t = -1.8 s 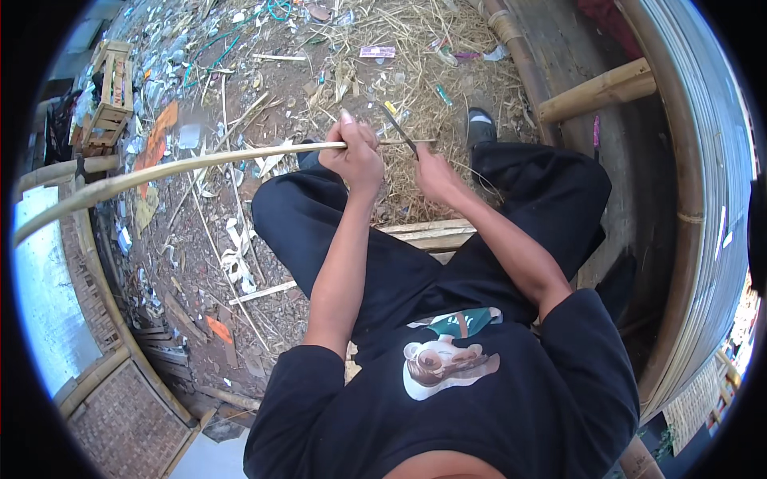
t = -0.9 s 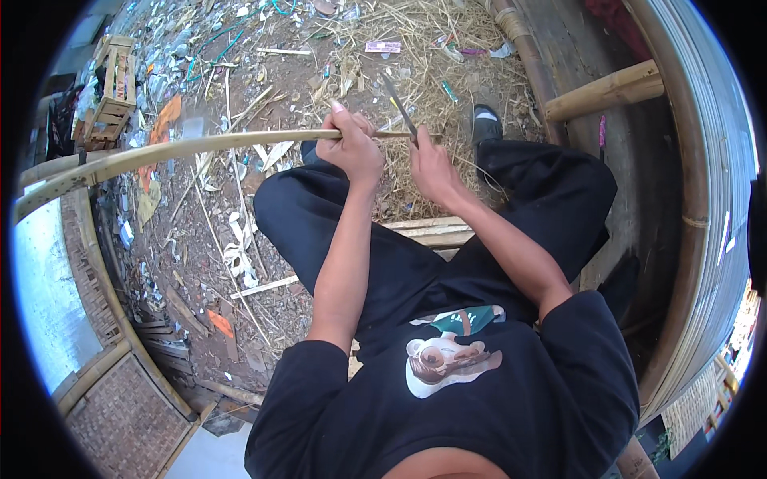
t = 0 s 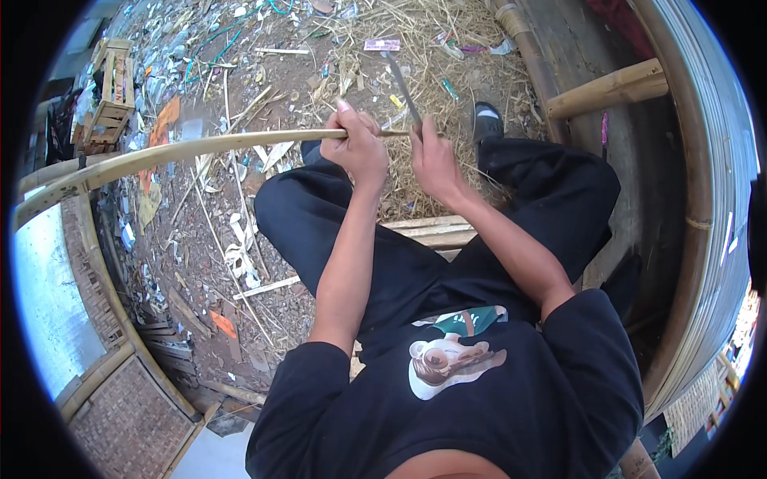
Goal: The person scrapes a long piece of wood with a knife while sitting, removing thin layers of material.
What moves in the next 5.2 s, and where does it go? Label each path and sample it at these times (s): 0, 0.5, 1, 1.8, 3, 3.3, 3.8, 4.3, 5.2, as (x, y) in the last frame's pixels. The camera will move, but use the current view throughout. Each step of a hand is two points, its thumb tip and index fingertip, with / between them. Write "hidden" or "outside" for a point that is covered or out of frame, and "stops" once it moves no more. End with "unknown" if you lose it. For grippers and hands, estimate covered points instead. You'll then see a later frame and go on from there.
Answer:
long bamboo strip: (228, 141) (232, 136) (235, 143) (239, 144) (255, 149) (266, 144) (260, 145) (266, 140) (247, 139)
knife with black handle: (411, 105) (428, 98) (422, 117) (437, 137) (448, 140) (446, 143) (445, 140) (444, 139) (442, 135)
left hand: (339, 96)/(357, 123) (342, 97)/(361, 124) (336, 98)/(355, 128) (331, 102)/(344, 131) (311, 108)/(325, 129) (307, 110)/(316, 131) (307, 111)/(314, 135) (292, 111)/(300, 138) (304, 105)/(316, 130)
right hand: (415, 134)/(420, 128) (426, 129)/(431, 126) (428, 146)/(430, 138) (436, 162)/(441, 149) (450, 158)/(450, 150) (449, 161)/(449, 150) (448, 156)/(448, 150) (451, 158)/(450, 146) (438, 141)/(447, 142)

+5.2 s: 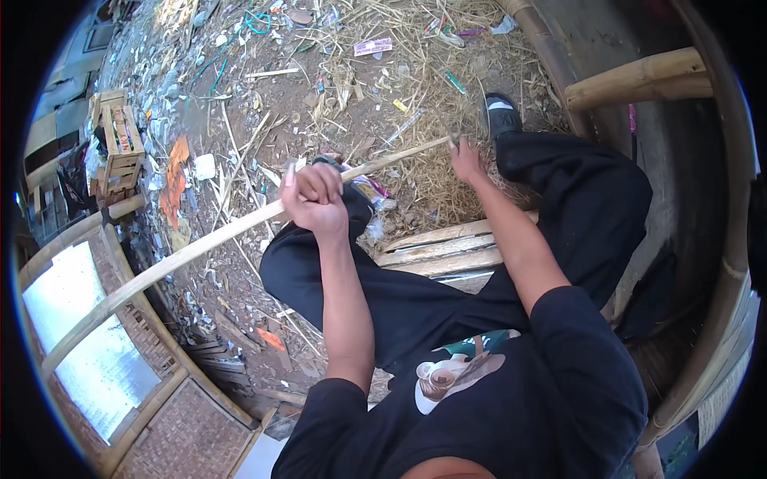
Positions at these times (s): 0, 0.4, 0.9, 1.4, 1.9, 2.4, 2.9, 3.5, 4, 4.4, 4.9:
long bamboo strip: (240, 225) (217, 267) (216, 269) (221, 282) (237, 282) (249, 302) (262, 267) (274, 200) (259, 218) (255, 239) (256, 216)
knife with black handle: (457, 137) (444, 153) (435, 154) (415, 149) (420, 159) (455, 153) (457, 151) (468, 153) (425, 146) (449, 148) (485, 147)
left hand: (285, 173)/(306, 194) (294, 198)/(314, 210) (318, 203)/(333, 212) (349, 209)/(353, 215) (343, 199)/(352, 222) (360, 215)/(363, 231) (337, 198)/(348, 221) (289, 160)/(319, 198) (292, 158)/(324, 191) (308, 166)/(335, 200) (292, 161)/(322, 194)
right hand: (453, 145)/(463, 143) (438, 156)/(447, 155) (423, 159)/(431, 174) (416, 175)/(423, 173) (421, 178)/(430, 173) (445, 172)/(453, 168) (457, 167)/(462, 165) (466, 163)/(472, 163) (419, 156)/(423, 162) (442, 162)/(447, 161) (477, 159)/(484, 157)

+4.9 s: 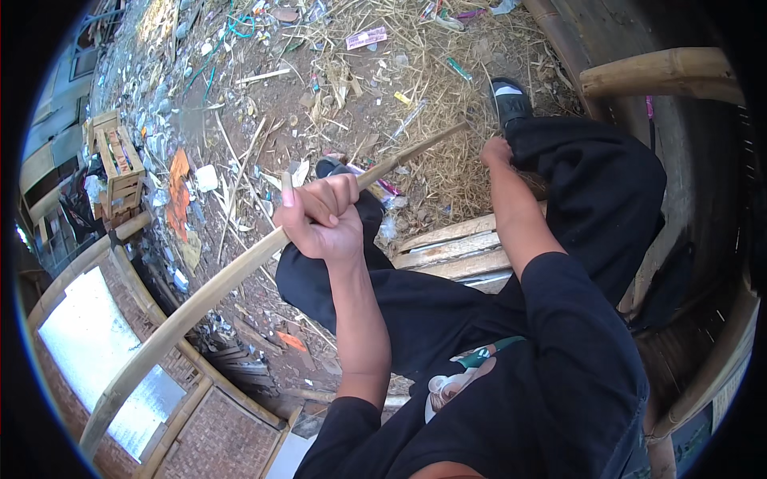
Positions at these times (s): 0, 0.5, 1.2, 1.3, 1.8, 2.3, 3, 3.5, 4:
long bamboo strip: (254, 257) (223, 252) (205, 271) (206, 273) (203, 269) (180, 304) (205, 407) (202, 418) (204, 418)
knife with black handle: (490, 134) (446, 118) (398, 153) (400, 152) (437, 160) (422, 155) (448, 159) (461, 153) (433, 173)
left hand: (283, 193)/(322, 222) (269, 176)/(314, 195) (309, 190)/(348, 213) (307, 189)/(347, 209) (324, 196)/(359, 211) (290, 262)/(305, 215) (215, 431)/(253, 368) (218, 439)/(255, 367) (217, 445)/(255, 369)
right hand: (483, 147)/(490, 145) (445, 129)/(454, 129) (423, 189)/(424, 180) (427, 186)/(429, 175) (444, 179)/(454, 166) (426, 192)/(432, 177) (448, 209)/(455, 205) (452, 212)/(465, 203) (452, 206)/(462, 200)

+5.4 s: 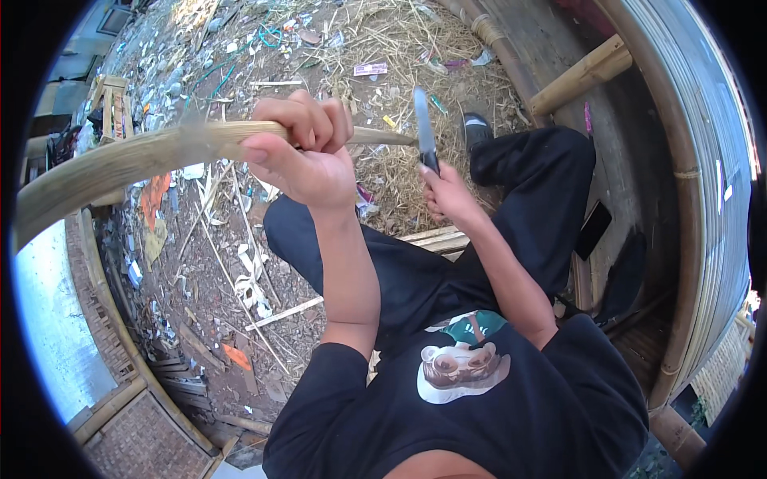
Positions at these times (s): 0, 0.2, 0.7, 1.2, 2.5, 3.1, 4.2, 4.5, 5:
long bamboo strip: (216, 140) (209, 145) (207, 151) (208, 153) (209, 144) (231, 89) (245, 118) (246, 126) (248, 114)
knife with black handle: (425, 138) (435, 109) (443, 108) (416, 123) (428, 143) (425, 133) (434, 123) (414, 136) (422, 128)
left hand: (230, 149)/(301, 128) (221, 156)/(292, 135) (214, 156)/(280, 137) (208, 157)/(275, 135) (196, 160)/(259, 144) (278, 102)/(327, 99) (352, 93)/(357, 126) (360, 91)/(363, 127) (363, 90)/(367, 124)
right hand: (424, 166)/(427, 170) (427, 153)/(436, 152) (431, 148)/(439, 145) (427, 161)/(432, 153) (435, 175)/(441, 167) (428, 161)/(435, 159) (429, 158)/(437, 153) (426, 167)/(433, 166) (426, 156)/(435, 150)

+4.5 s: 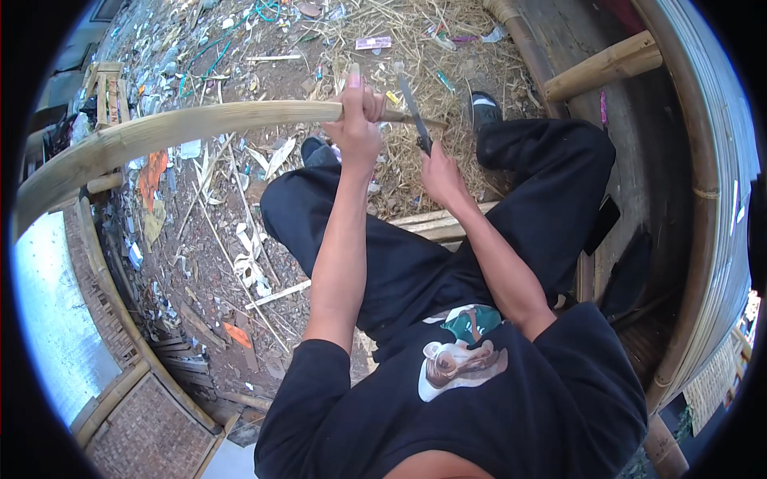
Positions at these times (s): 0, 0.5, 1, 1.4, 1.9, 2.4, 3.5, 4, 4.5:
long bamboo strip: (228, 117) (230, 104) (226, 105) (227, 95) (214, 99) (209, 101) (218, 100) (224, 102) (226, 112)
knife with black handle: (416, 116) (424, 108) (431, 91) (427, 123) (424, 123) (424, 120) (433, 133) (443, 144) (447, 142)
right hand: (428, 149)/(436, 148) (428, 138)/(438, 132) (430, 126)/(440, 124) (425, 151)/(436, 146) (427, 138)/(426, 145) (434, 134)/(426, 155) (441, 136)/(443, 137) (439, 143)/(444, 149) (440, 144)/(445, 148)

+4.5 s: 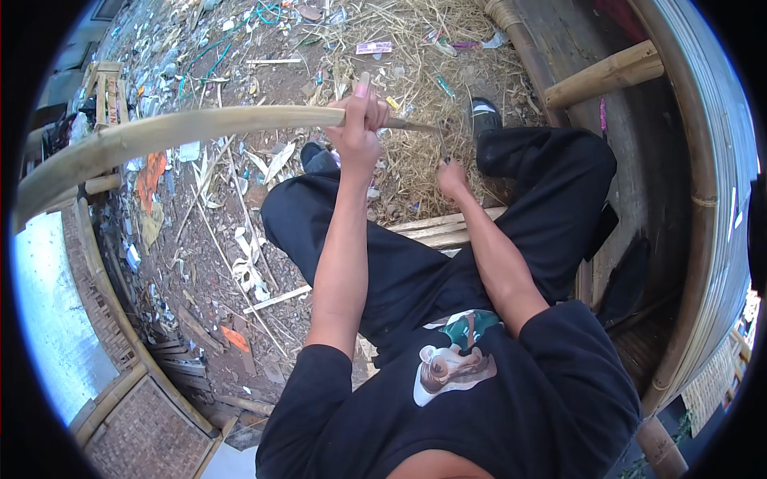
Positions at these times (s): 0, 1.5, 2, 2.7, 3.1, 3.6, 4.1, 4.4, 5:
long bamboo strip: (228, 120) (222, 95) (218, 105) (220, 114) (223, 109) (213, 133) (254, 211) (266, 197) (210, 144)
knife with black handle: (446, 150) (419, 130) (414, 114) (422, 126) (433, 133) (474, 102) (479, 99) (465, 108) (433, 116)
left hand: (360, 83)/(361, 121) (359, 80)/(366, 117) (356, 83)/(361, 119) (341, 83)/(351, 118) (340, 80)/(349, 117) (245, 94)/(283, 123) (133, 246)/(198, 254) (147, 224)/(209, 227) (239, 163)/(296, 119)
right hand: (438, 152)/(443, 156) (417, 141)/(425, 140) (414, 144)/(423, 140) (419, 142)/(426, 139) (426, 146)/(434, 146) (462, 116)/(462, 120) (467, 110)/(460, 118) (455, 122)/(453, 131) (428, 133)/(430, 140)

